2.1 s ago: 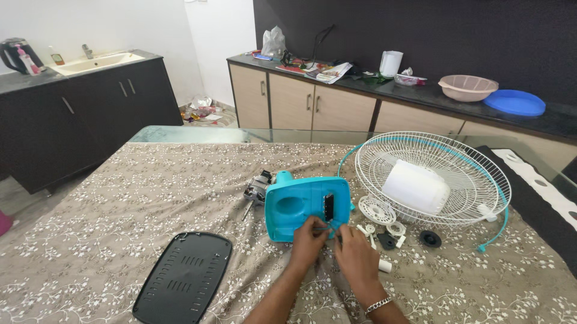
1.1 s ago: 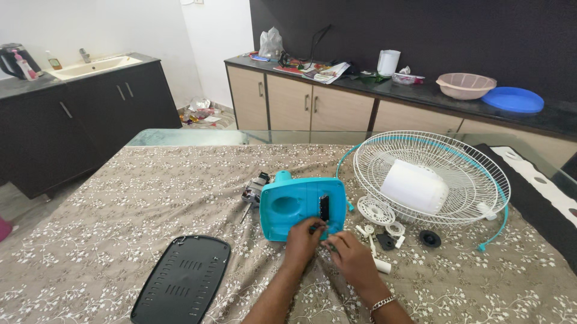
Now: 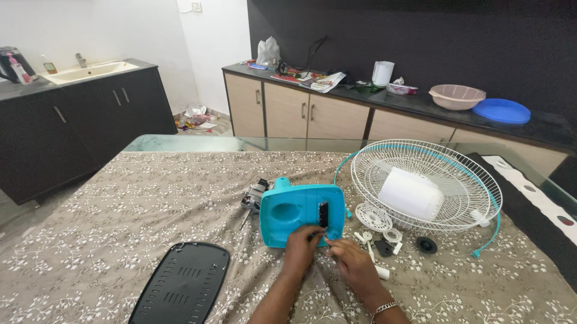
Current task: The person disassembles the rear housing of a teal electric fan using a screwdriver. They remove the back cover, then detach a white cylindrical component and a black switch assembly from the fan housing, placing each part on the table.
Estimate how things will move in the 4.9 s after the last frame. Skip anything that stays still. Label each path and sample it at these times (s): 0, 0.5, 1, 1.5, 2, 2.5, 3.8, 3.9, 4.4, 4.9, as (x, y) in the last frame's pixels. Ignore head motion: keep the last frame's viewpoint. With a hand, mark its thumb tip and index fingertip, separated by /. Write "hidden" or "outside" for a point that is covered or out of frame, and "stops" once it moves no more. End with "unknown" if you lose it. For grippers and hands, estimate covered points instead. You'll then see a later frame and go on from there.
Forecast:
green screwdriver: (328, 242) (330, 239) (329, 239) (328, 240) (329, 244) (330, 242) (342, 245) stops
right hand: (335, 255)/(331, 250) (333, 256)/(333, 249) (333, 256)/(328, 246) (333, 260)/(329, 250) (334, 261)/(323, 252) (332, 258)/(326, 248) (334, 251)/(341, 240) stops

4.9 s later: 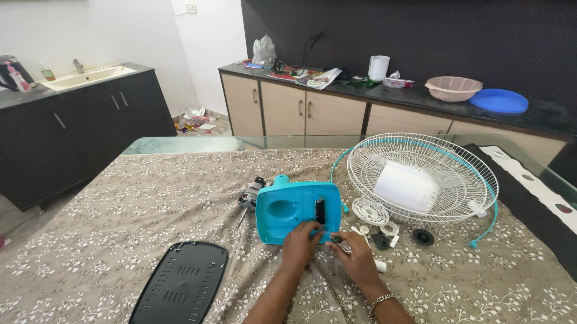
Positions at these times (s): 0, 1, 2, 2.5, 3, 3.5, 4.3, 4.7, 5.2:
green screwdriver: (338, 240) (338, 240) (341, 246) (338, 246) (337, 245) (340, 224) (335, 220) (374, 231) (422, 244)
black switch assembly with white buttons: (320, 212) (320, 212) (320, 212) (320, 212) (320, 212) (320, 212) (321, 217) (354, 226) (407, 250)
left hand: (321, 231)/(319, 226) (324, 232)/(321, 227) (208, 253)/(206, 249) (212, 264)/(212, 256) (214, 265)/(214, 256) (233, 236)/(224, 226) (274, 236)/(259, 218) (272, 224)/(249, 214) (274, 211)/(269, 219)
right hand: (328, 247)/(334, 234) (331, 241)/(331, 230) (331, 243)/(330, 233) (329, 245)/(327, 235) (327, 244)/(326, 235) (324, 229)/(335, 219) (320, 223)/(327, 209) (360, 225)/(346, 223) (414, 241)/(411, 253)

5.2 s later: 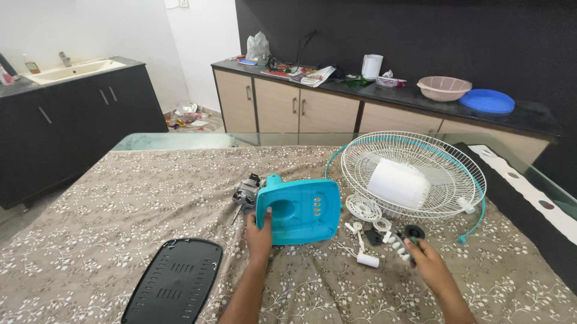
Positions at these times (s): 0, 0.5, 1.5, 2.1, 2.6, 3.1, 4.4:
teal fan base housing: (298, 210) (297, 213) (298, 235) (306, 243) (308, 234) (303, 220) (305, 210)
green screwdriver: (415, 243) (427, 260) (344, 218) (357, 214) (368, 210) (326, 232) (312, 279)
black switch assembly with white buttons: (400, 248) (407, 268) (390, 275) stops
grey metal fan motor: (247, 192) (247, 192) (246, 205) (231, 201) (243, 193) (241, 185) (241, 185)
left hand: (269, 210)/(264, 218) (235, 216)/(255, 217) (252, 218)/(233, 199) (225, 213)/(225, 188) (243, 202)/(239, 181) (274, 226)/(260, 208) (272, 213)/(269, 208)
right hand: (407, 240)/(404, 251) (409, 257)/(427, 249) (332, 215)/(334, 218) (342, 217)/(337, 216) (363, 207)/(355, 207) (321, 239)/(329, 225) (278, 209)/(277, 203)

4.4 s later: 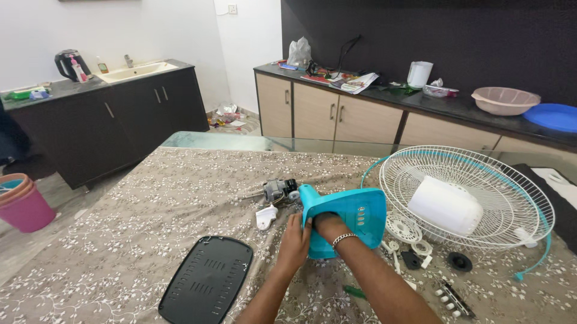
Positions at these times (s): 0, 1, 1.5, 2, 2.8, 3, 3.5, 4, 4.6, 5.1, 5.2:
teal fan base housing: (343, 221) (346, 225) (341, 231) (332, 231) (341, 242) (338, 243) (339, 242) (330, 234) (333, 228) stops
white plastic neck bracket: (266, 216) (268, 215) (261, 192) (266, 187) (279, 220) stops
left hand: (310, 220)/(306, 215) (278, 224)/(258, 212) (265, 203)/(255, 191) (270, 198)/(262, 191) (309, 263)/(300, 231) (299, 254)/(292, 226) (295, 244)/(292, 217) (290, 234)/(285, 215) (295, 231)/(291, 216) stops
right hand: (313, 217)/(313, 210) (325, 235)/(319, 225) (325, 239)/(322, 232) (323, 233)/(321, 231) (325, 242)/(325, 237) (321, 247)/(319, 244) (317, 258)/(313, 256) (313, 251)/(307, 240) (298, 221)/(301, 209) stops

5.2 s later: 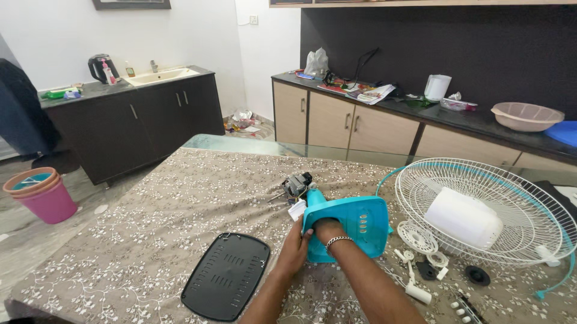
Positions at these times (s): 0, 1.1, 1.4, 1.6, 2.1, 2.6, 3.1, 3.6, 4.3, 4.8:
teal fan base housing: (345, 227) (346, 227) (345, 228) (344, 228) (344, 230) (340, 229) stops
black switch assembly with white buttons: (467, 310) (467, 310) (467, 310) (467, 310) (467, 310) (467, 310) (467, 310) (467, 310) (467, 310) (466, 296)
left hand: (311, 228)/(304, 211) (308, 227)/(305, 211) (306, 228)/(303, 213) (306, 227)/(303, 213) (310, 229)/(301, 214) (297, 226)/(300, 218) (293, 226)/(299, 217) (285, 223)/(290, 219) (253, 245)/(252, 245) (312, 285)/(310, 275)
right hand: (308, 217)/(312, 209) (317, 239)/(317, 227) (327, 241)/(321, 236) (321, 242)/(324, 241) (321, 276)/(329, 271) (360, 254)/(365, 252) (365, 292)/(364, 275) (367, 279)/(370, 274) (374, 277)/(372, 270) (442, 288)/(457, 277)

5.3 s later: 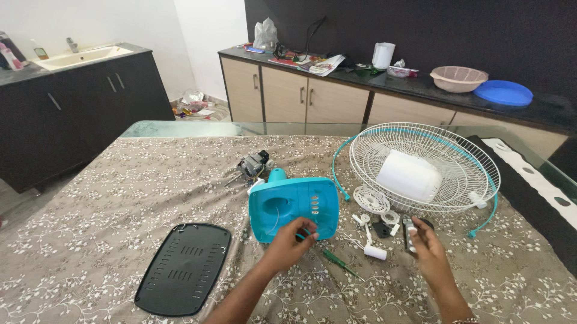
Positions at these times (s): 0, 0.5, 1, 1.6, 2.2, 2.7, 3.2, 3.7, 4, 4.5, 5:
black switch assembly with white buttons: (410, 236) (330, 216) (315, 224) stops
left hand: (317, 237)/(314, 230) (316, 218)/(320, 206) (310, 229)/(311, 218) (306, 233)/(302, 212) (311, 234)/(309, 219) (311, 236)/(305, 221) (310, 236)/(305, 215) (307, 234)/(303, 217) (306, 234)/(303, 215) stops
right hand: (414, 235)/(412, 224) (337, 217)/(337, 211) (319, 233)/(327, 212) (329, 228)/(328, 220) (325, 231)/(325, 219) (325, 232)/(328, 219) (327, 231)/(329, 217) (326, 232)/(328, 212) (326, 232)/(327, 212) (327, 234)/(329, 216) (326, 230)/(331, 206)

